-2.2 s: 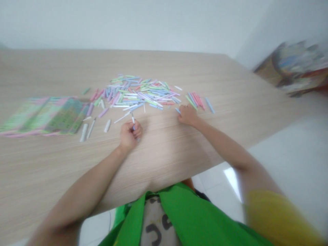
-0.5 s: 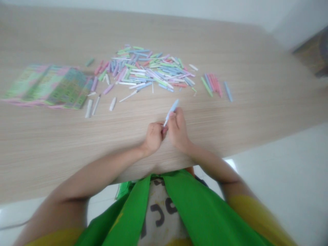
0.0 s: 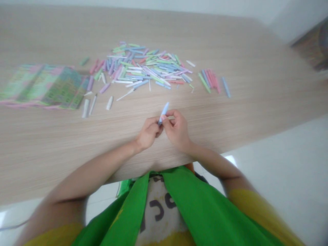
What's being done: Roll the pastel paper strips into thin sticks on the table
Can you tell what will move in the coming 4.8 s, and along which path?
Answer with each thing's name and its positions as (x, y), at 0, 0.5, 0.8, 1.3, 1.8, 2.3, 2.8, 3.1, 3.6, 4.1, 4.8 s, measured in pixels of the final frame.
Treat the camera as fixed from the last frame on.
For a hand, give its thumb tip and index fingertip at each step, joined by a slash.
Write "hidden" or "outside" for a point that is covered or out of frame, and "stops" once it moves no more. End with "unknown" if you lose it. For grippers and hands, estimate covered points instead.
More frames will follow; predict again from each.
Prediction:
light blue pen barrel: (165, 111) (167, 115) (170, 117) (170, 120) (166, 120) (166, 125) (168, 126) (169, 128) (168, 123) (170, 124) hidden
light blue pen top with refill: (159, 124) (151, 137) (151, 137) (146, 138) (143, 132) (150, 131) (153, 130) (155, 129) (155, 124) (150, 113) (142, 97)
left hand: (161, 130)/(161, 131) (158, 127)/(159, 129) (162, 127)/(161, 129) (163, 123)/(162, 129) (160, 125)/(156, 133) (154, 136)/(157, 143) (152, 136)/(159, 141) (152, 135)/(159, 139) (161, 132)/(159, 125) (161, 125)/(155, 129) (168, 119)/(159, 121)
right hand: (161, 116)/(164, 118) (160, 118)/(168, 122) (164, 121)/(170, 125) (160, 120)/(168, 125) (164, 118)/(163, 119) (167, 125)/(161, 125) (165, 129)/(163, 127) (162, 126)/(166, 131) (158, 121)/(164, 132) (162, 123)/(166, 125) (161, 113)/(165, 127)

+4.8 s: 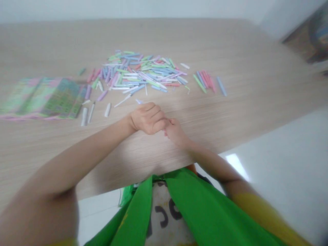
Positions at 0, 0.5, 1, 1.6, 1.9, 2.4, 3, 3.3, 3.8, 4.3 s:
light blue pen barrel: hidden hidden (171, 111) (164, 119) (161, 119) (162, 123) (162, 122) (163, 124) (168, 128) (167, 125)
light blue pen top with refill: (139, 103) (157, 102) (165, 100) (154, 108) (147, 104) (146, 106) (146, 112) (149, 112) (152, 115) (159, 110)
left hand: (165, 121)/(157, 125) (182, 111)/(180, 114) (174, 119)/(159, 108) (162, 114)/(162, 113) (155, 109)/(157, 112) (152, 110)/(154, 114) (155, 113)/(155, 122) (157, 116)/(158, 120) (162, 121)/(161, 122) (167, 119)/(165, 122)

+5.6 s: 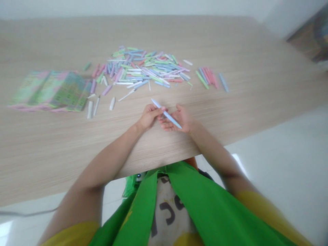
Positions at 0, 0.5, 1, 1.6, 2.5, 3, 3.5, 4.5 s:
light blue pen barrel: (173, 120) (169, 102) (179, 106) (181, 108) (180, 112) (189, 102) (187, 102) hidden
light blue pen top with refill: (157, 105) (147, 104) (157, 110) (157, 111) (170, 120) (171, 113) (168, 112) (163, 117)
left hand: (166, 107)/(162, 115) (157, 100)/(154, 103) (166, 111)/(166, 109) (167, 106)/(161, 112) (179, 121)/(176, 115) (170, 120)/(170, 116) (166, 108)/(166, 121) (168, 115)/(168, 119)
right hand: (177, 104)/(163, 115) (169, 107)/(174, 105) (178, 100)/(180, 108) (177, 102)/(179, 114) (180, 101)/(180, 112) (181, 99)/(182, 107) (179, 94)/(181, 107) unknown

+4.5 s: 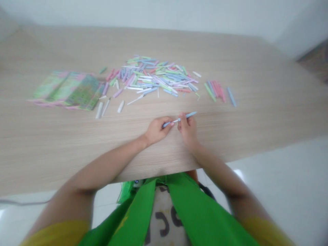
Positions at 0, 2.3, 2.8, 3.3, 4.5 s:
light blue pen barrel: hidden hidden (103, 97) (122, 111) (123, 112)
light blue pen top with refill: (168, 124) hidden hidden (97, 100) (114, 94)

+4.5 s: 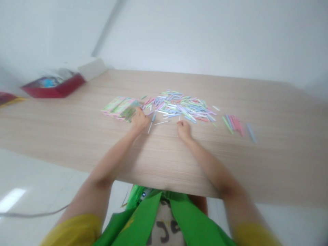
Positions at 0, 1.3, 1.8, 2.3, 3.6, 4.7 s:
light blue pen barrel: (150, 127) (151, 123) hidden hidden hidden (149, 118)
thin white pen refill: (162, 123) (167, 134) (168, 134) (162, 132) hidden hidden
left hand: (148, 116)/(144, 110) (154, 125)/(143, 117) (153, 119)/(144, 113) (162, 116)/(161, 114) (165, 113)/(163, 113) (182, 125)/(181, 129)
right hand: (179, 123)/(176, 123) (173, 126)/(172, 128) (176, 125)/(173, 126) (166, 136)/(163, 136) (176, 128)/(171, 130) (182, 117)/(181, 123)

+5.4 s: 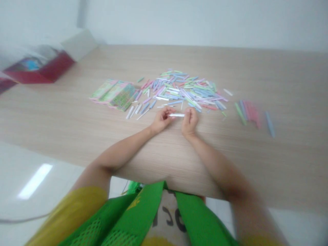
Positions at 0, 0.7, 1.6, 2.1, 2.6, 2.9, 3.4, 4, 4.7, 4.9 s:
thin white pen refill: hidden hidden hidden hidden hidden hidden hidden (165, 112) (160, 143) (166, 139)
white pen barrel: (177, 115) (164, 111) (165, 119) (170, 122) (171, 122) (176, 119) (188, 114) (185, 116) (160, 127) (172, 117)
left hand: (177, 118)/(174, 113) (157, 102)/(161, 107) (162, 114)/(163, 114) (166, 116)/(168, 117) (172, 118)/(172, 120) (172, 115)/(174, 117) (149, 105)/(152, 103) (165, 106)/(164, 105) (163, 98)/(162, 93) (162, 103)/(162, 98)
right hand: (188, 108)/(185, 115) (175, 112)/(171, 117) (174, 118)/(178, 119) (174, 117)/(173, 120) (168, 122)/(169, 117) (173, 118)/(173, 117) (184, 115)/(181, 114) (182, 118)/(181, 118) (163, 130)/(160, 128) (171, 120)/(169, 119)

